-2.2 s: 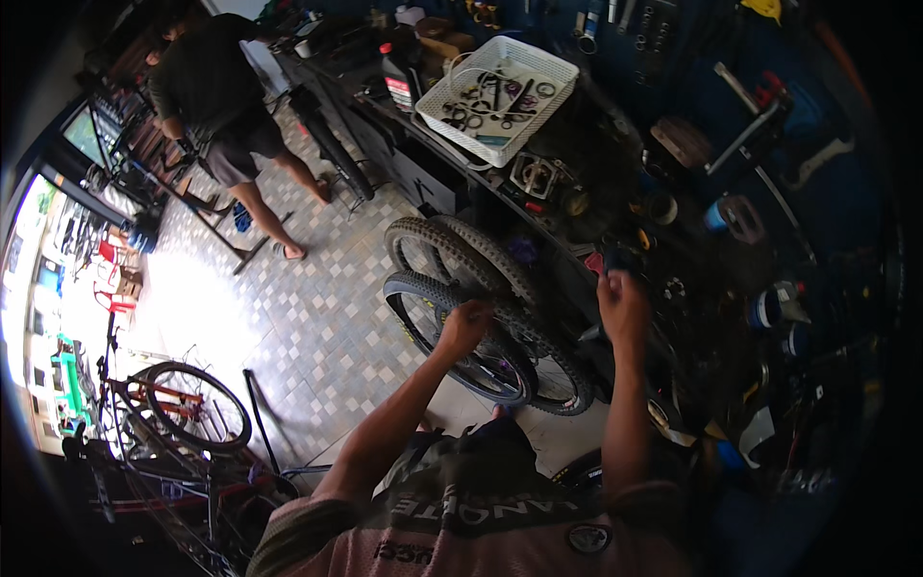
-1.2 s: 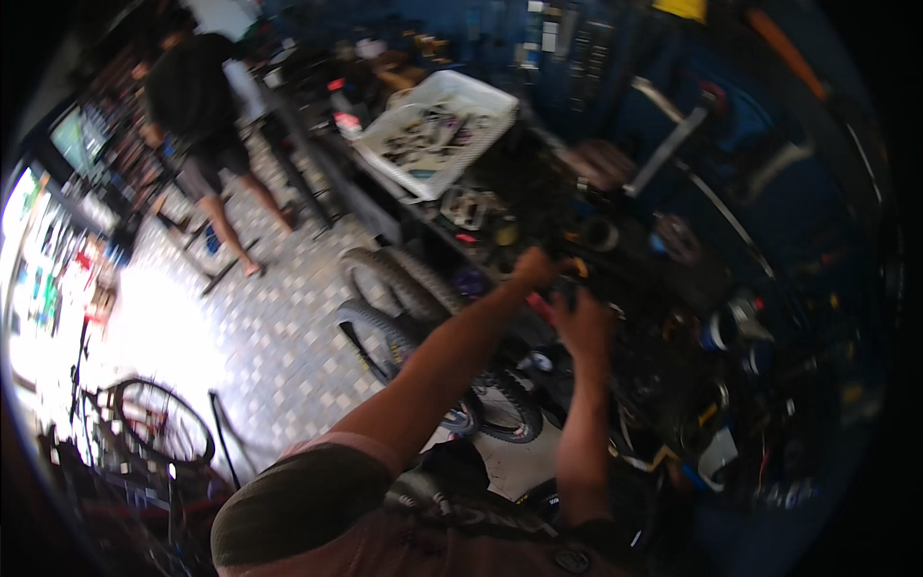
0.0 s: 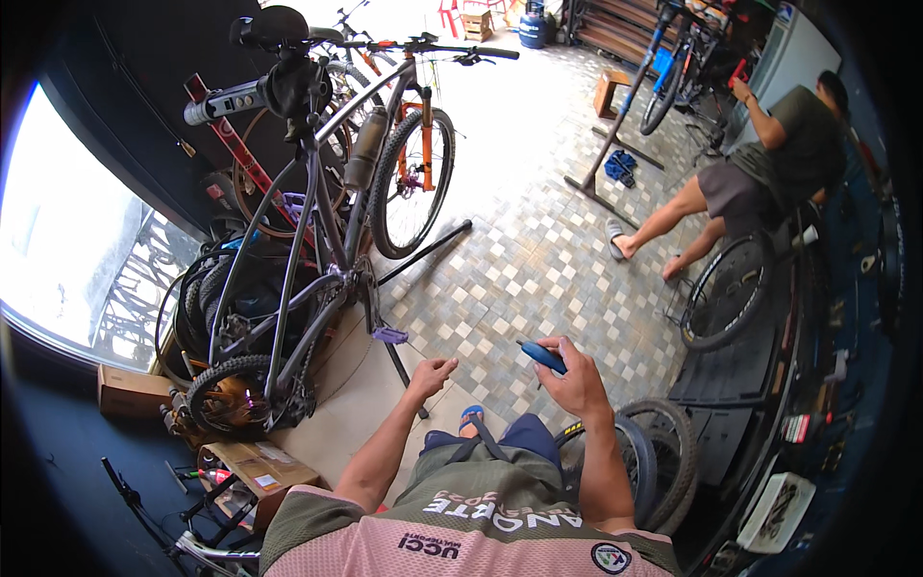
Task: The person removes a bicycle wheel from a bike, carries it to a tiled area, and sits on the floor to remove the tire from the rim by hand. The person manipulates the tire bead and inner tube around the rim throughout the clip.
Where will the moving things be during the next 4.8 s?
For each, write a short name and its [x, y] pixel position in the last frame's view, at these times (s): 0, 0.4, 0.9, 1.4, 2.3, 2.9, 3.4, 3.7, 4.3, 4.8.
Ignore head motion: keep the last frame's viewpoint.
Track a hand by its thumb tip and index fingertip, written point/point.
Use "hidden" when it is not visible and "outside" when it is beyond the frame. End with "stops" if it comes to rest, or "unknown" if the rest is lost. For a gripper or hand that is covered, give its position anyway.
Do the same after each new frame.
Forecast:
blue T-handle hex wrench: [542, 355] [525, 245] [418, 242] [397, 211] [387, 219] [388, 218] [387, 217] [387, 220] [386, 220] [393, 215]
front bicycle wheel with purple hub: [412, 182] [412, 182] [412, 182] [417, 178] [429, 186] stops
left hand: [457, 360]/[452, 369] [517, 280]/[507, 259] [429, 243]/[424, 246] [404, 209]/[402, 215] [380, 217]/[380, 220] [380, 218]/[380, 221] [379, 217]/[379, 219] [377, 217]/[378, 221] [376, 218]/[378, 222] [387, 212]/[387, 216]
right hand: [540, 366]/[546, 341] [525, 251]/[525, 236] [399, 170]/[414, 175] [386, 165]/[402, 158] [439, 167]/[435, 167] stops

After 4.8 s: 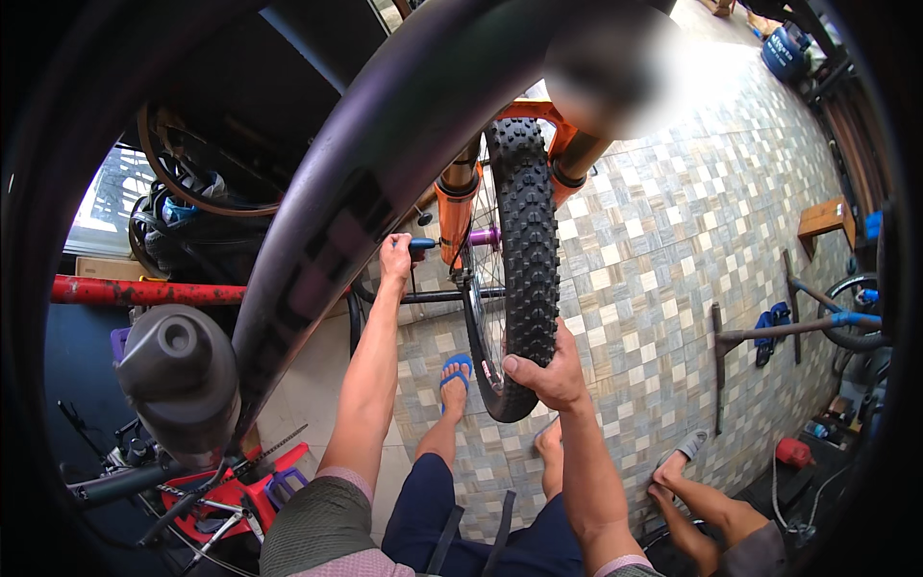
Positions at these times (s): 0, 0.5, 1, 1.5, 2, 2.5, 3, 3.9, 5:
blue T-handle hex wrench: [420, 244] [389, 245] [402, 246] [399, 238] [401, 246] [399, 240] [421, 237] [391, 237] hidden
front bicycle wheel with purple hub: [509, 263] [480, 272] [493, 252] [480, 259] [491, 258] [489, 257] [498, 258] [477, 262] [488, 263]
left hand: [411, 235]/[410, 238] [386, 242]/[392, 243] [414, 243]/[405, 258] [424, 218]/[401, 241] [381, 228]/[395, 259] [373, 223]/[383, 242] [377, 201]/[394, 206] [368, 201]/[367, 206] [383, 245]/[383, 228]
right hand: [504, 361]/[515, 308] [468, 372]/[479, 317] [477, 366]/[498, 297] [443, 363]/[472, 300] [464, 366]/[489, 299] [451, 359]/[483, 296] [460, 350]/[493, 293] [442, 348]/[474, 286] [455, 322]/[482, 267]

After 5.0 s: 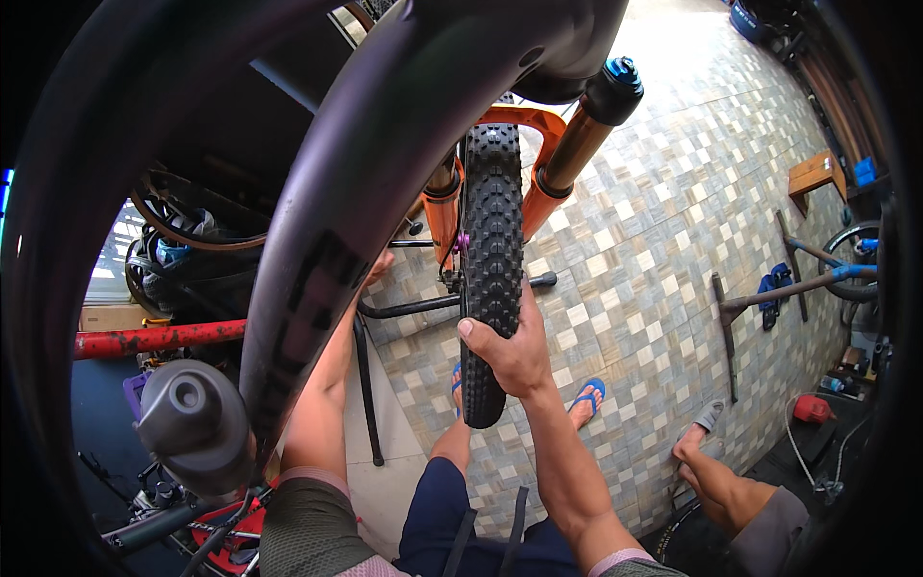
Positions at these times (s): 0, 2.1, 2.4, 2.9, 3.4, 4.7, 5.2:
blue T-handle hex wrench: hidden hidden [403, 441] [424, 499] [429, 511] outside outside
black thru-axle: [412, 244] [401, 278] [380, 386] [396, 448] [428, 439] outside hidden
front bicycle wheel with purple hub: [487, 267] [541, 213] [584, 199] [653, 201] [732, 252] outside outside
left hand: [388, 256]/[386, 240] [428, 306]/[405, 281] [400, 421]/[385, 414] [419, 480]/[403, 472] [443, 481]/[421, 485] outside outside
right hand: [462, 326]/[484, 270] [542, 178]/[522, 168] [632, 151]/[624, 128] [705, 142]/[691, 137] [745, 231]/[746, 215] outside outside

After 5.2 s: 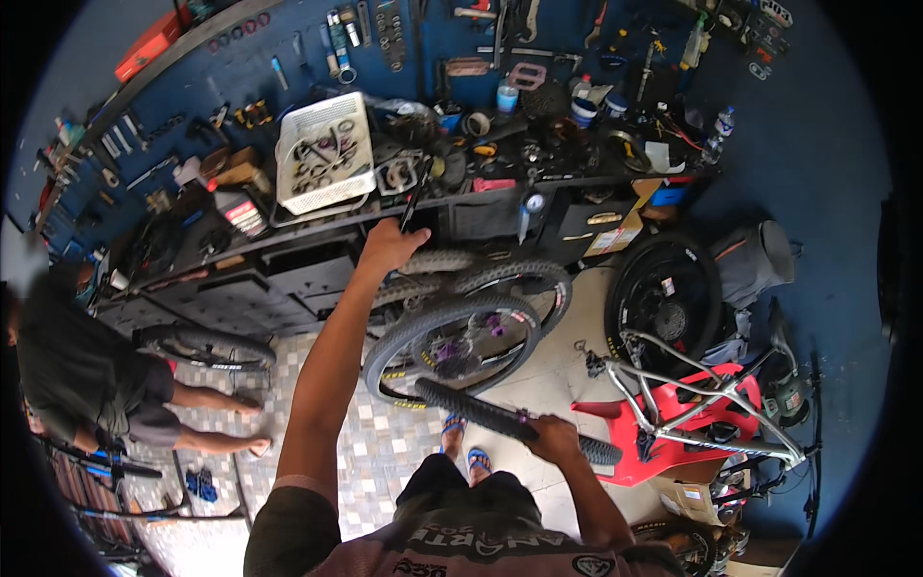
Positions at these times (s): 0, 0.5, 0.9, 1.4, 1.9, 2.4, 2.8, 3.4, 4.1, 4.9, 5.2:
blue T-handle hex wrench: [365, 411] [431, 240] [475, 138] [509, 161] hidden hidden hidden hidden hidden hidden hidden
front bicycle wheel with purple hub: [512, 423] [524, 432] [516, 418] [503, 416] [441, 443] [366, 527] [371, 576] outside outside outside outside
rear bicycle wheel with yellow tire lettering: [451, 351] [451, 351] [451, 351] [451, 351] [451, 351] [472, 353] [460, 377] [356, 433] [217, 523] [180, 543] [164, 539]
left hand: [442, 234]/[420, 246] [490, 139]/[481, 142] [527, 156]/[499, 142] [486, 453]/[497, 424] [459, 486]/[443, 472] [380, 551]/[374, 558] outside outside outside outside outside
right hand: [530, 442]/[536, 428] [535, 460]/[542, 454] [532, 451]/[540, 450] [517, 451]/[518, 439] [460, 398]/[451, 379] [468, 348]/[446, 316] [455, 386]/[436, 356] [329, 445]/[313, 422] [188, 529]/[182, 521] [153, 548]/[151, 540] [138, 542]/[135, 532]

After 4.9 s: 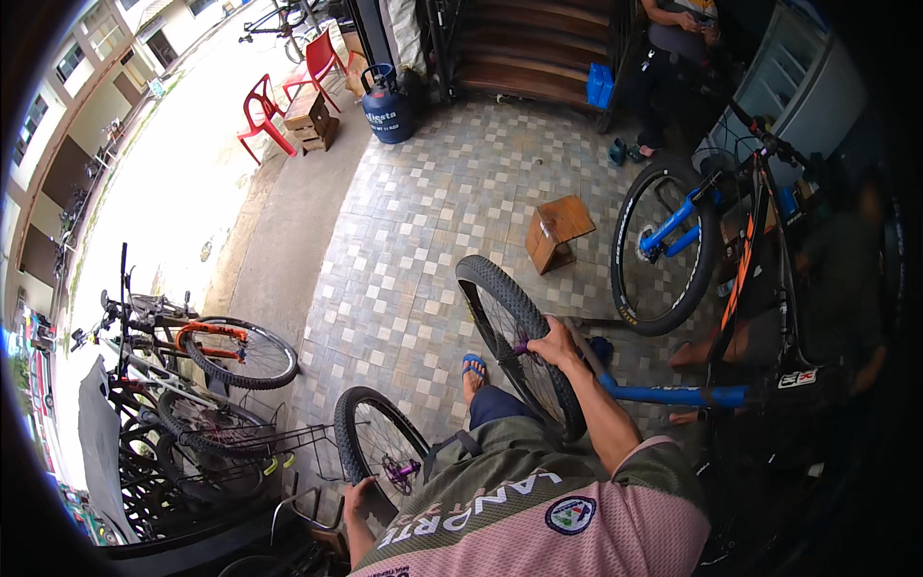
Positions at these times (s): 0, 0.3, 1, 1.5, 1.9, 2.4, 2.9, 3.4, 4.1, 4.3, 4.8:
front bicycle wheel with purple hub: [392, 464] [358, 362] [395, 157] [482, 106] [559, 103] [625, 114] [647, 133] [653, 132] [665, 103] [666, 91] [667, 57]
rear bicycle wheel with yellow tire lettering: [519, 348] [515, 278] [537, 164] [578, 151] [617, 155] [641, 165] [652, 170] [660, 158] [677, 137] [683, 123] [691, 88]
left hand: [369, 476]/[368, 477] [343, 372]/[345, 376] [382, 159]/[380, 162] [475, 108]/[470, 109] [546, 100]/[541, 102] [621, 111]/[614, 114] [652, 129]/[643, 132] [661, 129]/[654, 133] [667, 91]/[659, 95] [671, 81]/[662, 86] [668, 50]/[662, 52]
right hand: [531, 343]/[541, 317] [524, 252]/[542, 239] [543, 129]/[563, 137] [589, 118]/[604, 128] [629, 118]/[641, 130] [657, 133]/[668, 145] [668, 138]/[679, 150] [675, 126]/[686, 137] [689, 104]/[695, 111] [694, 93]/[699, 98] [699, 66]/[704, 69]

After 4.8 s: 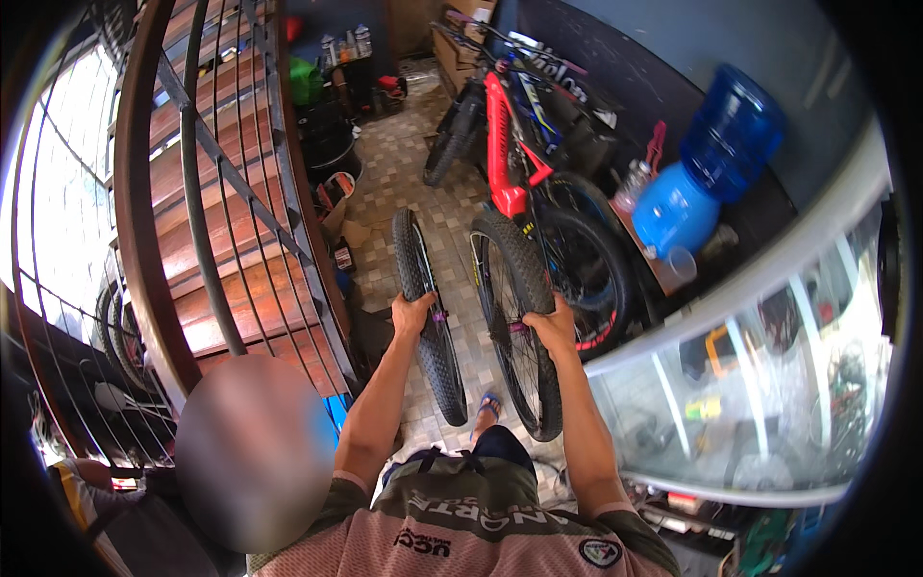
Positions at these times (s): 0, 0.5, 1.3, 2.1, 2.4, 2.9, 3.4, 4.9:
front bicycle wheel with purple hub: [430, 316] [401, 186] [376, 77] [396, 38] [402, 27] [404, 15] [404, 12] [348, 36]
rear bicycle wheel with yellow tire lettering: [518, 326] [465, 187] [411, 72] [417, 34] [417, 21] [419, 6] [420, 3] [358, 16]
left hand: [427, 293]/[417, 295] [399, 168]/[395, 176] [376, 69]/[374, 74] [397, 33]/[395, 36] [399, 20]/[397, 25] [404, 10]/[401, 14] [398, 8]/[397, 10] [342, 33]/[342, 39]
right hand: [527, 315]/[543, 292] [468, 160]/[475, 150] [415, 59]/[422, 57] [422, 26]/[427, 26] [420, 13]/[426, 13] outside outside [359, 14]/[355, 15]

